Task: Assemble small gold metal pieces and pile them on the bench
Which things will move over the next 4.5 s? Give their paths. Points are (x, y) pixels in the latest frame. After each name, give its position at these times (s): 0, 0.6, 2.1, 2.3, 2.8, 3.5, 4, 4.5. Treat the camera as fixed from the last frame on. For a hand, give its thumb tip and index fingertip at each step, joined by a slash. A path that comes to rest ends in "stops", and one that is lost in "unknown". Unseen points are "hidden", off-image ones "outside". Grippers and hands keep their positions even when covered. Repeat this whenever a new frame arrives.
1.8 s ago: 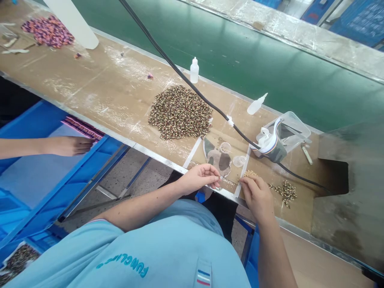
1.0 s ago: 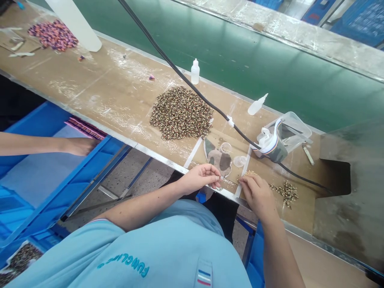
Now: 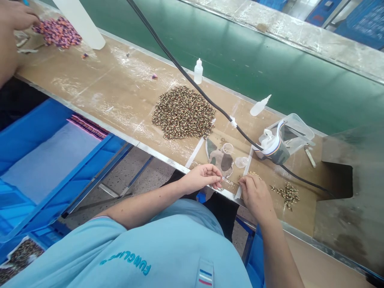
small gold metal insert: (239, 182) (247, 177) (247, 163) (248, 163) (227, 179) (224, 181) stops
right hand: (241, 182)/(240, 185) (249, 176)/(248, 179) (250, 162)/(251, 165) (252, 164)/(252, 167) (231, 181)/(229, 183) (227, 183)/(226, 184) stops

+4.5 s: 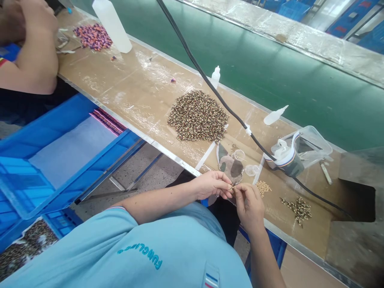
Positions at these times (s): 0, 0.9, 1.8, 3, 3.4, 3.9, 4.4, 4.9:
gold metal cap: (233, 186) (232, 187) (232, 189) (234, 187) (234, 190) (234, 192) (244, 194) (277, 199)
left hand: (235, 188)/(228, 183) (236, 189)/(229, 185) (236, 190)/(229, 186) (237, 191)/(231, 188) (231, 195)/(230, 194) (229, 193)/(231, 197) (233, 194)/(237, 194) (233, 193)/(236, 193)
right hand: (237, 189)/(234, 191) (236, 191)/(234, 192) (237, 192)/(234, 192) (237, 196)/(236, 191) (236, 198)/(235, 193) (237, 198)/(235, 194) (251, 198)/(249, 197) (283, 202)/(282, 204)

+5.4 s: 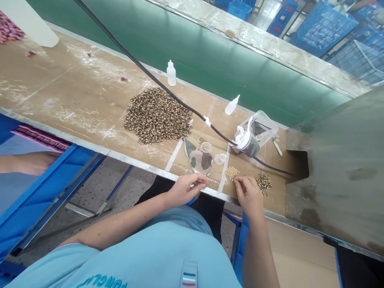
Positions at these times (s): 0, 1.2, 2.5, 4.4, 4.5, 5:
gold metal cap: hidden hidden hidden (139, 142) (147, 144) (201, 171)
small gold metal insert: hidden (211, 181) (213, 181) hidden (222, 177) (225, 169)
left hand: (203, 185)/(207, 184) (213, 180)/(210, 182) (209, 182)/(211, 185) (142, 143)/(138, 141) (149, 145)/(145, 143) (203, 173)/(201, 171)
right hand: (235, 180)/(233, 181) (214, 184)/(211, 181) (215, 184)/(212, 184) unknown

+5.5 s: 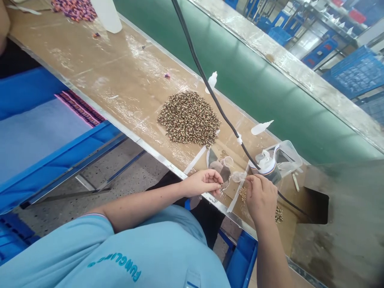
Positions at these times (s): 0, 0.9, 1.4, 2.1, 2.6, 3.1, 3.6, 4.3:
gold metal cap: (221, 185) (221, 185) (221, 185) (222, 184) (222, 185) (221, 186) (223, 187) (223, 193)
small gold metal insert: (245, 179) (244, 179) (245, 178) (225, 186) (223, 186) (223, 187) hidden hidden
left hand: (225, 188)/(221, 184) (226, 188)/(220, 183) (225, 187)/(220, 183) (225, 185)/(220, 182) (225, 186)/(220, 183) (225, 187)/(219, 183) (226, 190)/(220, 186) (225, 195)/(219, 192)
right hand: (247, 180)/(247, 180) (248, 180)/(247, 180) (249, 181)/(246, 181) (227, 188)/(225, 188) (226, 188)/(224, 188) (226, 189)/(222, 189) (225, 193)/(225, 192) (226, 197)/(224, 197)

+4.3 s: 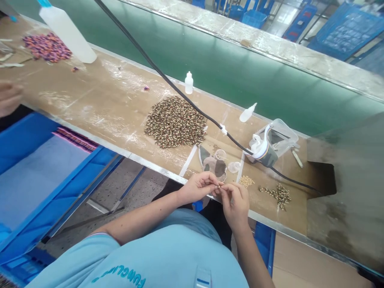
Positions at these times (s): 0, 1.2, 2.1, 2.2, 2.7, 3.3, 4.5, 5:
left hand: (220, 187)/(216, 186) (223, 187)/(219, 186) (226, 185)/(221, 189) (226, 185)/(220, 189) (225, 184)/(221, 187) (223, 186)/(221, 189) (220, 187)/(223, 190) (220, 188)/(225, 190)
right hand: (223, 189)/(222, 189) (248, 191)/(247, 193) (225, 189)/(223, 187) (225, 188)/(223, 187) (226, 187)/(224, 186) (226, 187)/(223, 186) (226, 188)/(224, 188) (226, 189)/(224, 190)

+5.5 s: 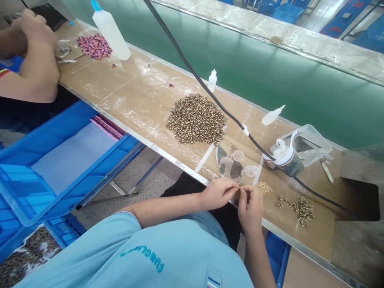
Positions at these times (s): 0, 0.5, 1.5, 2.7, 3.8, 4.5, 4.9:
small gold metal insert: (240, 187) (239, 187) (245, 190) (249, 187) (258, 184) (258, 171) (256, 170)
gold metal cap: hidden hidden hidden (212, 149) (233, 178) stops
left hand: (236, 189)/(240, 192) (235, 188)/(239, 192) (229, 184)/(232, 184) (213, 151)/(210, 150) (235, 179)/(233, 178) stops
right hand: (243, 190)/(240, 191) (242, 190)/(240, 192) (247, 192)/(246, 191) (248, 190)/(247, 190) (260, 184)/(258, 187) (261, 172)/(259, 173) (260, 171)/(259, 173)

